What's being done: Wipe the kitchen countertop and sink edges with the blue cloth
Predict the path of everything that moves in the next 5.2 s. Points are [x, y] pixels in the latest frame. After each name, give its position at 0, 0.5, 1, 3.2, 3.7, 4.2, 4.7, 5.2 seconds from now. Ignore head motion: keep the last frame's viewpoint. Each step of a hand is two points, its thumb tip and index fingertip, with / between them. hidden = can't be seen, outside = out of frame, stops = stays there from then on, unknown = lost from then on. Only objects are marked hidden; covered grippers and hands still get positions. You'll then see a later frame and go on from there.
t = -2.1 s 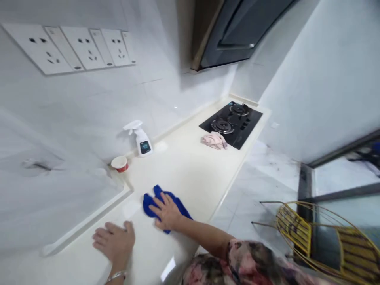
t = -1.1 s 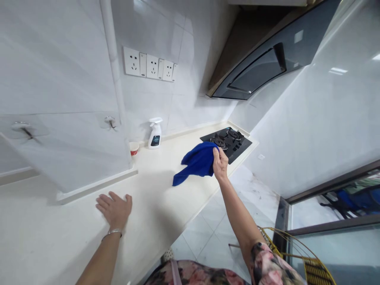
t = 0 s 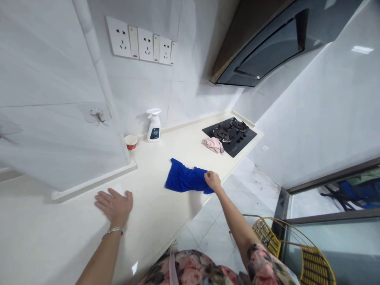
blue cloth: [188, 178] [182, 175] [185, 181] [211, 182] [190, 158] [172, 148] [151, 194] [206, 186]
right hand: [205, 174]/[205, 175] [192, 169]/[191, 171] [202, 169]/[205, 165] [206, 181]/[209, 174] [183, 156]/[187, 150] [166, 147]/[170, 141] [142, 206]/[138, 191] [200, 188]/[198, 177]

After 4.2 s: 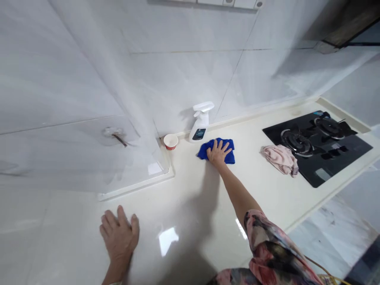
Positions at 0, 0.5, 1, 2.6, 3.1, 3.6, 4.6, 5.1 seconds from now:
blue cloth: [217, 150] [186, 214] [259, 222] outside outside [186, 252] [269, 215] [241, 166]
right hand: [210, 149]/[216, 140] [175, 226]/[172, 204] [250, 221]/[248, 203] outside outside [180, 263]/[170, 246] [264, 212]/[270, 200] [231, 167]/[232, 155]

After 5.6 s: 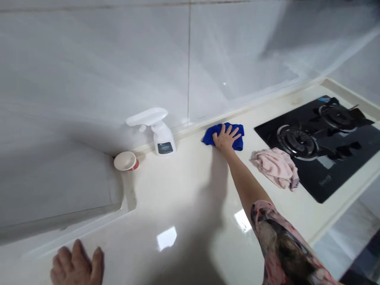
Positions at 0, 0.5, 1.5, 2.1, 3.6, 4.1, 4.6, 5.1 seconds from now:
blue cloth: [224, 135] [195, 169] outside [33, 229] outside outside outside outside
left hand: [99, 252]/[75, 238] [95, 253]/[77, 243] outside outside outside outside outside outside
right hand: [216, 134]/[225, 126] [186, 176]/[184, 161] outside [19, 237]/[23, 212] outside outside outside outside

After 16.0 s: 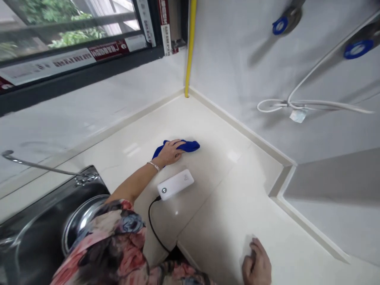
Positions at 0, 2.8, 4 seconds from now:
blue cloth: [178, 148] [250, 251] [212, 217]
left hand: [180, 153]/[185, 153] [255, 245]/[249, 241] [219, 213]/[222, 199]
right hand: [250, 254]/[250, 245] [282, 269]/[255, 247] [269, 282]/[276, 269]

